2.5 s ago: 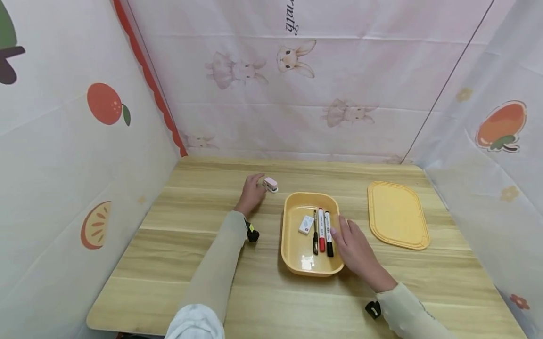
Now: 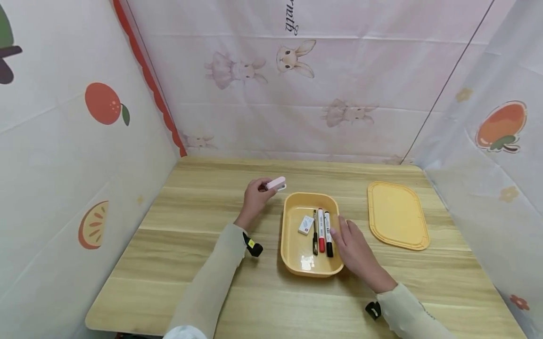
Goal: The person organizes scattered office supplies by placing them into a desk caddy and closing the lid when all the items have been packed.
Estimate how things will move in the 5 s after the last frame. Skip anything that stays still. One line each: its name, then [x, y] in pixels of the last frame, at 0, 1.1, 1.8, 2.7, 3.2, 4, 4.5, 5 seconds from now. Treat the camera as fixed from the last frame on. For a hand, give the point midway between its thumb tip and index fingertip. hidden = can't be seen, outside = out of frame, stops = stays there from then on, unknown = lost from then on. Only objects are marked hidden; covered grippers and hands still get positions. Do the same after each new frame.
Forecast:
small pink stapler: [276, 185] [299, 201] [301, 206] hidden hidden [295, 222] stops
left hand: [271, 185] [296, 204] [295, 209] [301, 215] [314, 212] [368, 211] [369, 213] [364, 220]

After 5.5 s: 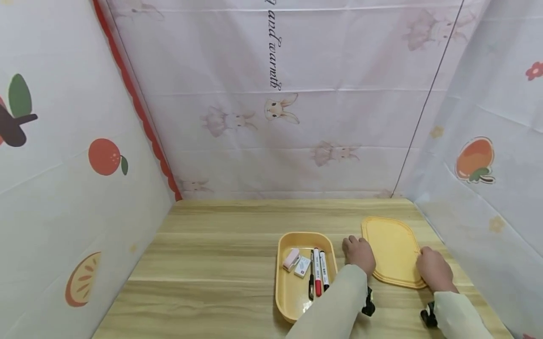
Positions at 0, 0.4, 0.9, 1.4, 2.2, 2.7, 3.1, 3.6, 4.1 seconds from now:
yellow plastic lid: [394, 250] [392, 252] [382, 241] [358, 228] [313, 251] [302, 262] [302, 252] [300, 253] [296, 248]
left hand: [360, 252] [358, 252] [352, 235] [327, 230] [283, 255] [271, 267] [290, 242] [325, 235] [320, 228]
right hand: [417, 254] [417, 258] [409, 246] [386, 232] [345, 252] [333, 260] [332, 252] [330, 250] [325, 248]

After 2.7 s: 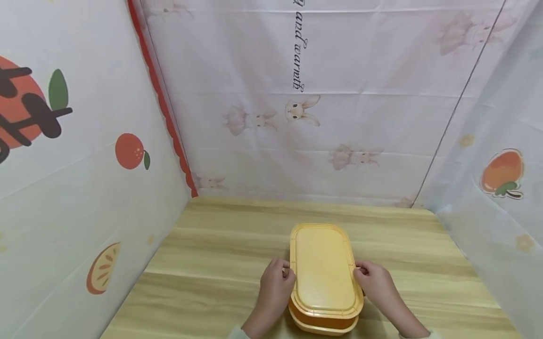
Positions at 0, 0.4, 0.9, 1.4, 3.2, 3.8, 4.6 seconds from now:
yellow plastic lid: [324, 269] [325, 263] [322, 262] [318, 259] [343, 252] [331, 238] [322, 272]
left hand: [288, 269] [308, 246] [343, 241] [338, 233] [346, 220] [304, 205] [288, 243]
right hand: [349, 266] [349, 258] [347, 256] [343, 254] [330, 261] [351, 255] [347, 283]

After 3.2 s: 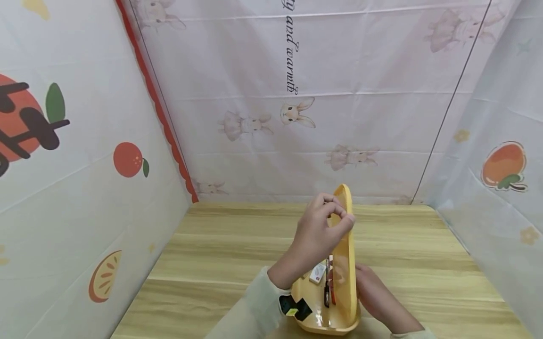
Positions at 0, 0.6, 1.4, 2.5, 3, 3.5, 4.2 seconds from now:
yellow plastic lid: [344, 254] [330, 240] [324, 275] [322, 282] [322, 283] [322, 283] hidden
left hand: [345, 221] [301, 208] [288, 247] [287, 255] stops
right hand: [331, 264] [352, 257] [349, 285] [348, 291] stops

